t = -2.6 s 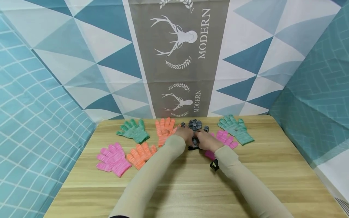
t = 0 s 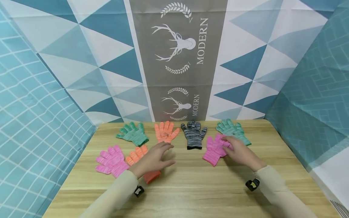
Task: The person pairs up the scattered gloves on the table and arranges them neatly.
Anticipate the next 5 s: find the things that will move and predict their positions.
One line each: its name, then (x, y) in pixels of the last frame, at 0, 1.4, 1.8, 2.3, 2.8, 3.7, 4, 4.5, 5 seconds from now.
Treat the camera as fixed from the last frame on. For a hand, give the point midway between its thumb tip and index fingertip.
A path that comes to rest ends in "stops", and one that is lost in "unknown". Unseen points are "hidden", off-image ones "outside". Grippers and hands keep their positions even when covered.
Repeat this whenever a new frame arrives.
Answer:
pink knit glove: (216, 150) (216, 150) (216, 150) (216, 146) (214, 150) (217, 151) (219, 148) (225, 141) (232, 138)
left hand: (171, 154) (119, 162) (114, 163) (114, 163) (112, 164) (110, 165) (109, 166) (105, 167) (100, 160)
right hand: (220, 144) (226, 150) (219, 150) (218, 154) (217, 155) (218, 156) (221, 154) (228, 151) (235, 150)

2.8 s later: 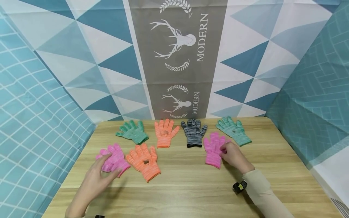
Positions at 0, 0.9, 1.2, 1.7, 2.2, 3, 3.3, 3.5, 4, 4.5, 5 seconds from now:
pink knit glove: (214, 150) (216, 152) (219, 149) (224, 145) (231, 142) (229, 144) (229, 146) (228, 147) (228, 148) (229, 152) (227, 152)
pink knit glove: (116, 160) (116, 160) (116, 160) (116, 160) (116, 160) (116, 161) (116, 162) (114, 163) (113, 172) (131, 169) (161, 171)
left hand: (111, 163) (110, 163) (108, 164) (105, 166) (100, 159) (106, 164) (106, 166) (105, 167) (103, 171) (120, 169) (153, 170)
right hand: (217, 153) (218, 154) (222, 152) (229, 150) (235, 148) (235, 150) (234, 151) (233, 151) stops

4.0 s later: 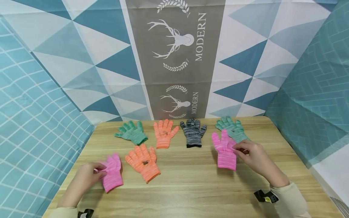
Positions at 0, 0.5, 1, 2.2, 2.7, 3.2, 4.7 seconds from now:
pink knit glove: (226, 150) (225, 151) (225, 151) (225, 150) (220, 154) (211, 160) (189, 179)
pink knit glove: (112, 173) (130, 171) (160, 173) (195, 179) (197, 180) (187, 183) (187, 183)
left hand: (102, 172) (119, 170) (152, 171) (186, 184) (189, 186) (187, 187) (164, 181)
right hand: (231, 152) (232, 153) (231, 153) (231, 153) (225, 156) (216, 160) (190, 177)

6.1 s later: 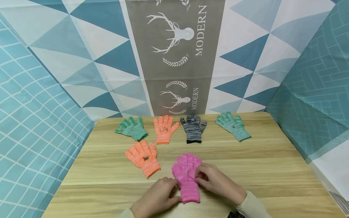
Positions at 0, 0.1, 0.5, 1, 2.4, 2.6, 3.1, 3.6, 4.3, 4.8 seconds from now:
pink knit glove: (177, 173) (177, 173) (182, 175) (182, 174) (183, 177) (182, 178) (182, 178) (183, 178) hidden hidden
left hand: (179, 197) (181, 200) (184, 205) (183, 202) (171, 171) (168, 169) (168, 171) (172, 178) (172, 172) (177, 159)
right hand: (192, 183) (193, 187) (192, 197) (192, 199) (188, 198) (187, 198) (187, 198) (187, 196) (184, 193) (185, 193)

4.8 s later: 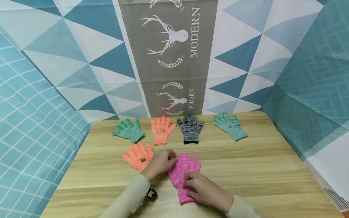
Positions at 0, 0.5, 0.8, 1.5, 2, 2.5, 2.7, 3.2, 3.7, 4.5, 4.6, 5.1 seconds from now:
left hand: (174, 160) (165, 161) (169, 161) (171, 161) (178, 183) (178, 192) stops
right hand: (182, 193) (181, 193) (182, 193) (181, 194) (182, 193) (183, 189) (184, 178) (181, 158) (180, 158) (181, 157) (182, 156) (185, 159)

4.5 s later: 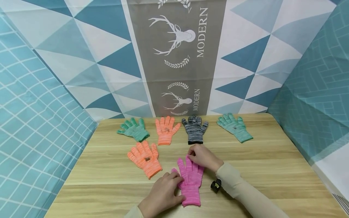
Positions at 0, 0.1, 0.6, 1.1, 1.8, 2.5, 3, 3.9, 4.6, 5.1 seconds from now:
pink knit glove: (190, 179) (190, 179) (190, 179) (190, 179) (191, 179) (191, 179) (191, 179) (189, 180) (190, 180) (200, 177)
left hand: (182, 193) (182, 192) (182, 192) (182, 192) (182, 192) (183, 192) (183, 187) (180, 193) (182, 193) (192, 189)
right hand: (185, 157) (186, 156) (190, 160) (194, 161) (197, 161) (204, 166) (201, 167) (188, 188) (188, 189) (198, 186)

